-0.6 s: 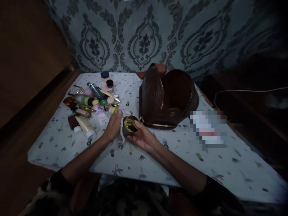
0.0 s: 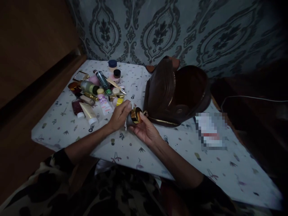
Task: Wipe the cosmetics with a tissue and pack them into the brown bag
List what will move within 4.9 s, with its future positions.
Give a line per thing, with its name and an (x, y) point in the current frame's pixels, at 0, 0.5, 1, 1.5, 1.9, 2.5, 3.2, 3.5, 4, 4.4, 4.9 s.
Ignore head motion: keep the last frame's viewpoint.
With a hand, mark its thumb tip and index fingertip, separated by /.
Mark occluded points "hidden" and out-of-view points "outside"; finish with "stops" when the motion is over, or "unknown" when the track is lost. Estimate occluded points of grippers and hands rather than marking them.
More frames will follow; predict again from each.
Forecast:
frosted cream jar with gold lid: (134, 117) (136, 117) (130, 117) (132, 116) (130, 117) (136, 112) (133, 111) (132, 112) (131, 114) (134, 113) (137, 114)
white tissue: (127, 115) (129, 114) (122, 109) (125, 111) (123, 109) (133, 107) (124, 108) (124, 108) (122, 115) (124, 114) (124, 116)
left hand: (132, 104)/(135, 110) (133, 106)/(139, 108) (125, 98)/(129, 107) (132, 103)/(133, 110) (127, 98)/(130, 107) (139, 119)/(136, 100) (131, 102)/(132, 107) (131, 101)/(132, 110) (132, 103)/(131, 113) (133, 102)/(131, 113) (132, 100)/(129, 113)
right hand: (137, 112)/(134, 112) (136, 114)/(135, 112) (133, 115)/(132, 115) (132, 120)/(131, 112) (128, 121)/(133, 117) (142, 110)/(135, 112) (134, 117)/(137, 110) (131, 119)/(137, 111) (128, 122)/(137, 111) (132, 120)/(137, 107) (133, 119)/(139, 105)

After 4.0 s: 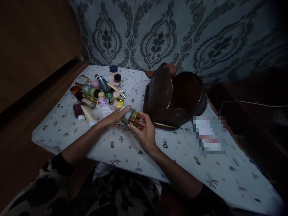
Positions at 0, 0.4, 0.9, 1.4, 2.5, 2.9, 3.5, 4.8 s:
frosted cream jar with gold lid: (130, 117) (133, 116) (136, 117) (135, 116) (134, 122) (136, 122) (133, 120) (136, 118)
white tissue: (122, 118) (124, 117) (124, 119) (124, 113) (127, 118) (132, 118) (124, 113) (126, 115)
left hand: (131, 106)/(130, 116) (133, 105)/(130, 116) (132, 103)/(129, 115) (131, 106)/(128, 112) (134, 118)/(137, 111) (136, 124)/(138, 119) (133, 108)/(132, 117) (135, 115)/(134, 108)
right hand: (128, 124)/(136, 114) (132, 123)/(136, 110) (132, 121)/(138, 108) (129, 123)/(137, 109) (127, 124)/(132, 120) (129, 123)/(131, 119) (127, 124)/(133, 114) (128, 124)/(139, 108)

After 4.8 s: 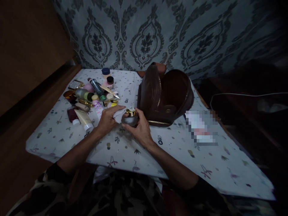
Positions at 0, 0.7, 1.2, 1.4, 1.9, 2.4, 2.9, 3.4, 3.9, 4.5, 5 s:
frosted cream jar with gold lid: (130, 118) (131, 118) (131, 119) (128, 120) (127, 122) (129, 117) (125, 118) (125, 117) (120, 122) (122, 121) (122, 121)
white tissue: (120, 115) (125, 116) (122, 120) (124, 115) (122, 118) (123, 117) (117, 114) (116, 116) stops
left hand: (128, 115)/(127, 109) (125, 126)/(127, 105) (123, 123)/(128, 114) (126, 125)/(127, 109) (123, 123)/(127, 115) (120, 119)/(119, 124) (116, 111)/(122, 106) (123, 119)/(123, 111) (119, 109)/(121, 113) (119, 110)/(120, 108) (115, 105)/(124, 114)
right hand: (122, 124)/(132, 108) (131, 115)/(128, 113) (129, 118)/(130, 114) (132, 115)/(129, 115) (129, 116)/(128, 117) (133, 111)/(126, 114) (130, 116)/(126, 115) (122, 124)/(127, 110) (117, 131)/(120, 113) (118, 129)/(125, 115) (119, 128)/(123, 112)

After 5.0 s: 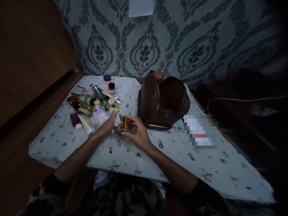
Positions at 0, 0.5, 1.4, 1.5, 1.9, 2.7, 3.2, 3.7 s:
left hand: (117, 110)/(125, 119) (122, 113)/(123, 113) (122, 114)/(123, 113) (121, 113)/(122, 112) (124, 117)/(126, 120) (124, 116)/(125, 118) (122, 114)/(123, 116) (121, 112)/(121, 114)

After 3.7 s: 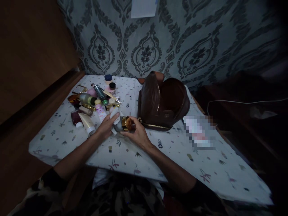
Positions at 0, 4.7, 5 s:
white tissue: (115, 119) (115, 115) (91, 96)
left hand: (122, 112)/(122, 113) (119, 115)/(120, 116) (87, 100)/(93, 95)
right hand: (120, 132)/(126, 117) (152, 81)/(149, 76) (126, 121)/(119, 122)

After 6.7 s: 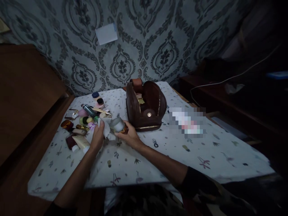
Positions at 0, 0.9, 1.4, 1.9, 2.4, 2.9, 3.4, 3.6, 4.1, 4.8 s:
white tissue: (105, 129) (107, 131) (109, 132) (109, 131) (112, 131) (109, 136) (108, 136) (107, 137) (109, 137) (106, 131)
greenish frosted jar with gold lid: (119, 126) (115, 131) (115, 128) (115, 129) (117, 128) (115, 129) (113, 130) (112, 131) (113, 129) (113, 133)
left hand: (105, 120)/(112, 120) (108, 117)/(115, 121) (105, 120)/(114, 118) (104, 120)/(112, 118) (114, 126)/(116, 119) (110, 121)/(115, 122) (109, 120)/(115, 122) (109, 120)/(116, 122) (108, 121)/(114, 120) (104, 120)/(111, 123)
right hand: (115, 133)/(118, 121) (112, 140)/(116, 125) (113, 135)/(118, 128) (116, 130)/(118, 127) (115, 135)/(119, 121) (113, 137)/(120, 118) (112, 136)/(115, 124) (112, 137)/(116, 122) (115, 133)/(117, 123) (110, 142)/(115, 121)

